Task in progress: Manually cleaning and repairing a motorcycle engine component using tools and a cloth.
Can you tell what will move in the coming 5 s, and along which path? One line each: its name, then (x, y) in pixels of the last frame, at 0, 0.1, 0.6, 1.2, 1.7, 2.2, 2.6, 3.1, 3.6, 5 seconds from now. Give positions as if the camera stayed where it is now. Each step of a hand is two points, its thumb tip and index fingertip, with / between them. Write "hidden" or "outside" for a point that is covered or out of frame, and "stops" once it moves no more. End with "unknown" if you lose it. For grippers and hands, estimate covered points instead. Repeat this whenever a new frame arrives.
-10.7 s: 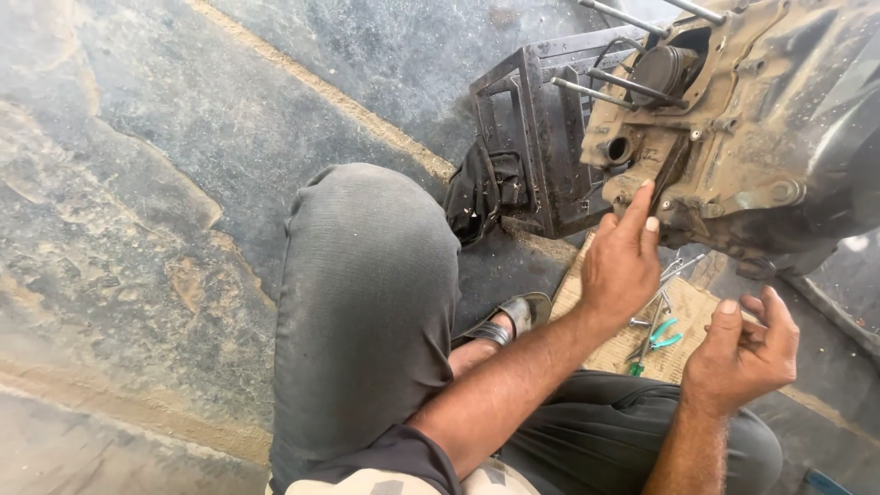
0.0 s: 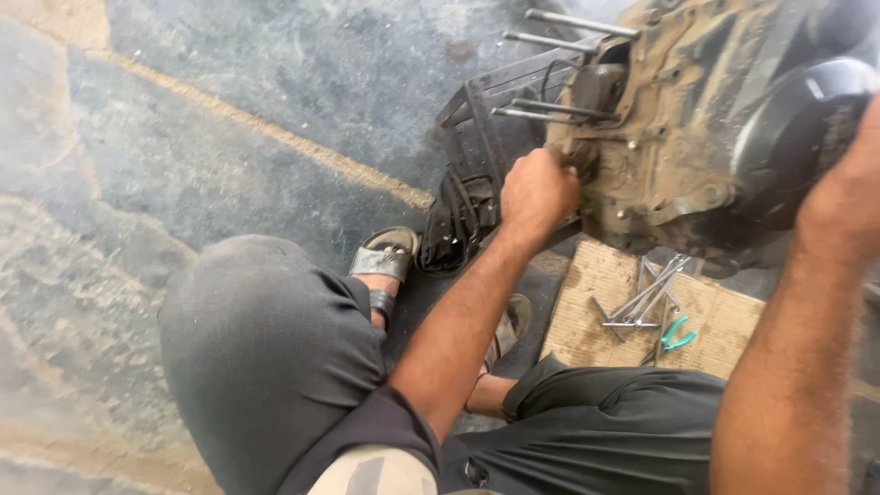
flat metal scraper blade: (567, 170) (568, 171) (575, 174) hidden hidden (577, 178) (576, 178) hidden hidden (547, 200)
left hand: (571, 172)/(568, 168) (577, 168)/(574, 165) (582, 175)/(580, 171) (598, 178)/(594, 168) (589, 186)/(593, 181) (580, 183)/(574, 173) (590, 186)/(589, 181) (593, 187)/(586, 180) (586, 195)/(587, 189) (594, 192)/(583, 190)
right hand: outside/(847, 110) (867, 117)/(818, 112) (874, 125)/(823, 116) (850, 124)/(828, 113) (864, 129)/(838, 119) (843, 128)/(843, 115) (858, 124)/(858, 107) (861, 127)/(854, 116) (848, 131)/(840, 116) (861, 130)/(820, 124)

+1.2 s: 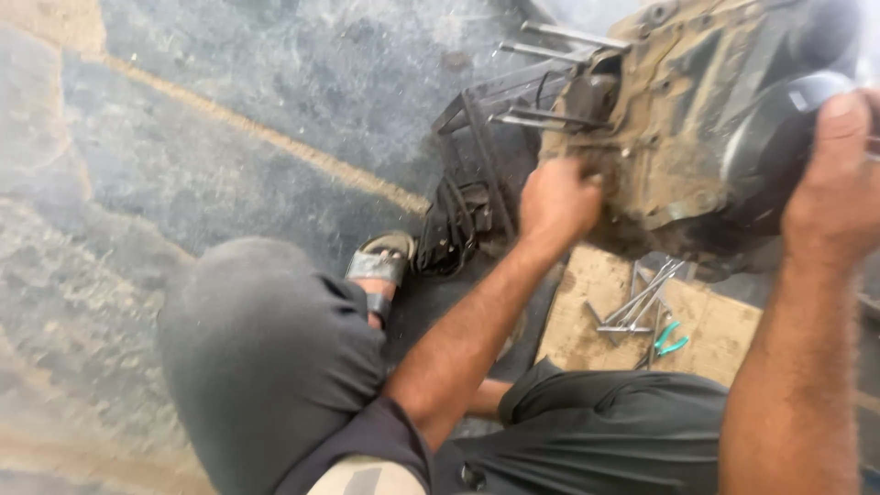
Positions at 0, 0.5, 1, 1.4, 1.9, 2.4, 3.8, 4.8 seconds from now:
flat metal scraper blade: hidden hidden (577, 179) (576, 179) hidden hidden (547, 201) (536, 207)
left hand: (598, 178)/(593, 169) (588, 186)/(593, 182) (580, 184)/(573, 174) (590, 186)/(589, 182) (592, 188)/(586, 181) (585, 196)/(586, 190) (594, 192)/(582, 191) (590, 197)/(579, 194)
right hand: (846, 121)/(824, 110) (860, 125)/(834, 115) (840, 124)/(840, 112) (855, 120)/(855, 104) (858, 123)/(851, 113) (844, 127)/(837, 112) (858, 126)/(818, 121) (857, 128)/(849, 116)

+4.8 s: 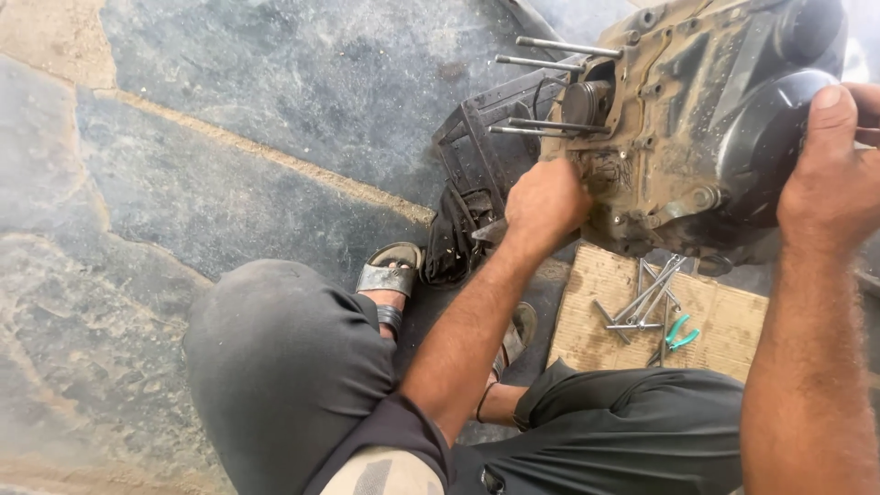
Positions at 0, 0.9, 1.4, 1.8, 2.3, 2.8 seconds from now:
motorcycle engine crankcase: (696, 131) (678, 129) (678, 111) (681, 115) (693, 114) (695, 117)
flat metal scraper blade: (529, 208) (538, 180) (523, 179) (514, 178) (513, 153) (516, 150)
left hand: (581, 195)/(571, 192) (533, 187)/(544, 172) (547, 181)/(548, 179) (548, 190)/(552, 180) (552, 174)/(557, 167) (547, 165)/(547, 160)
right hand: (831, 111)/(823, 99) (808, 106)/(807, 99) (814, 92)/(810, 87) (813, 101)/(806, 94) (826, 98)/(817, 96) (827, 96)/(817, 101)

